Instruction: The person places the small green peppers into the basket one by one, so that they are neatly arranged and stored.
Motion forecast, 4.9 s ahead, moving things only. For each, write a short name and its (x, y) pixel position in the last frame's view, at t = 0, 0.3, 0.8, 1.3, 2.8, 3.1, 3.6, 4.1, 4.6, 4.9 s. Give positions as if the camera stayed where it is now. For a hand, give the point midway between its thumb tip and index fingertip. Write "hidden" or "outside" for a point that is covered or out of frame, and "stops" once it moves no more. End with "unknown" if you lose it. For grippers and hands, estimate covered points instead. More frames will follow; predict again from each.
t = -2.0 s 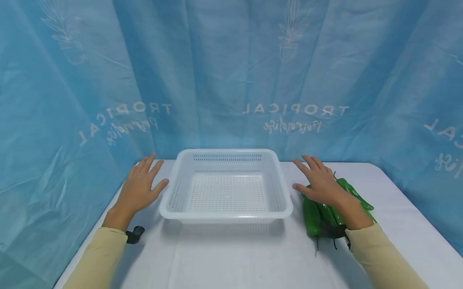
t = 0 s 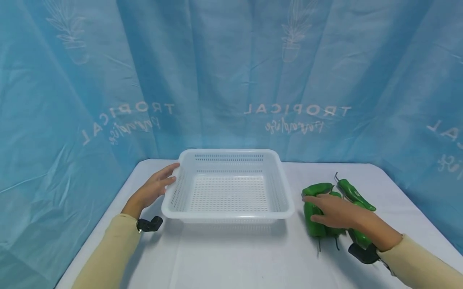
green pepper: (313, 219) (313, 219) (312, 219) (312, 218) (323, 209) (323, 203) (322, 188) (315, 175) (288, 173) (277, 173)
right hand: (308, 212) (307, 211) (308, 212) (307, 213) (317, 204) (317, 199) (317, 189) (308, 178) (282, 175) (272, 172)

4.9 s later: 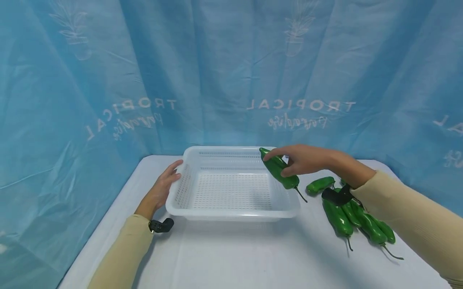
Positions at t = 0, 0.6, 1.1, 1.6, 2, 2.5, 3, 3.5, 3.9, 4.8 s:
green pepper: (279, 169) (258, 173) (224, 174) (210, 179) (207, 176) (205, 180) (203, 185) (200, 184) stops
right hand: (274, 168) (254, 172) (218, 174) (205, 178) (203, 174) (201, 177) (200, 183) stops

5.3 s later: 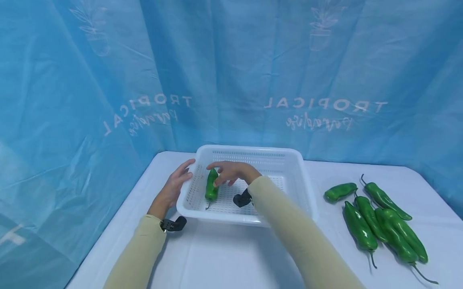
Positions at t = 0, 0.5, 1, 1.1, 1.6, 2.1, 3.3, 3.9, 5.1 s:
right hand: (211, 179) (224, 171) (263, 175) (269, 175) (318, 181) (350, 193) (361, 216) (351, 220) (341, 223)

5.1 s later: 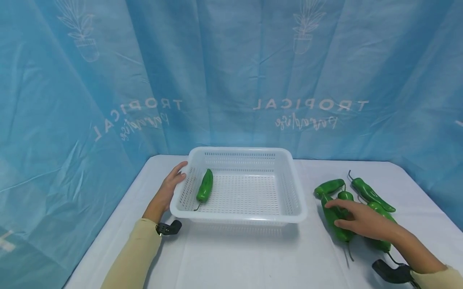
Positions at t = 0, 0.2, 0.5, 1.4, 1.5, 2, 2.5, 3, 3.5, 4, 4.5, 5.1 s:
green pepper: (336, 218) (339, 219) (343, 217) (351, 192) (348, 188) (314, 176) (281, 181) (257, 182) (247, 179) (239, 177) (234, 181) (229, 180)
right hand: (329, 217) (331, 217) (336, 213) (345, 192) (342, 189) (307, 177) (276, 184) (253, 184) (241, 181) (235, 178) (229, 181) (225, 180)

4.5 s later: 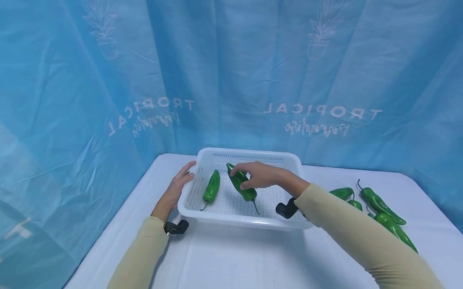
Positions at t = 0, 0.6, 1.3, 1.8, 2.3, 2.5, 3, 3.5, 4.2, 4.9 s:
green pepper: (242, 182) (237, 181) (234, 181) (233, 188) (228, 191) stops
right hand: (236, 182) (233, 181) (230, 180) (229, 187) (225, 188) (225, 188) (224, 186) (226, 182) (277, 175) (320, 187)

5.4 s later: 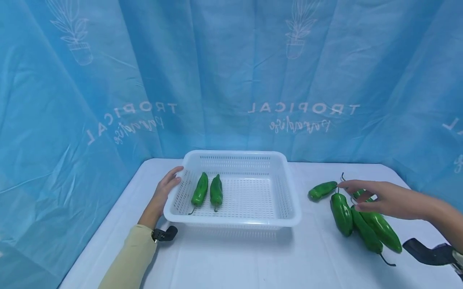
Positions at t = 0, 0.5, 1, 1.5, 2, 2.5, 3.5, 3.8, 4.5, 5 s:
green pepper: (341, 214) (341, 214) (341, 214) (340, 213) (334, 211) (332, 213) (328, 207) (327, 205) (344, 187) (337, 194)
right hand: (345, 199) (345, 203) (344, 209) (345, 213) (335, 212) (335, 214) (329, 207) (329, 205) (341, 187) (335, 195)

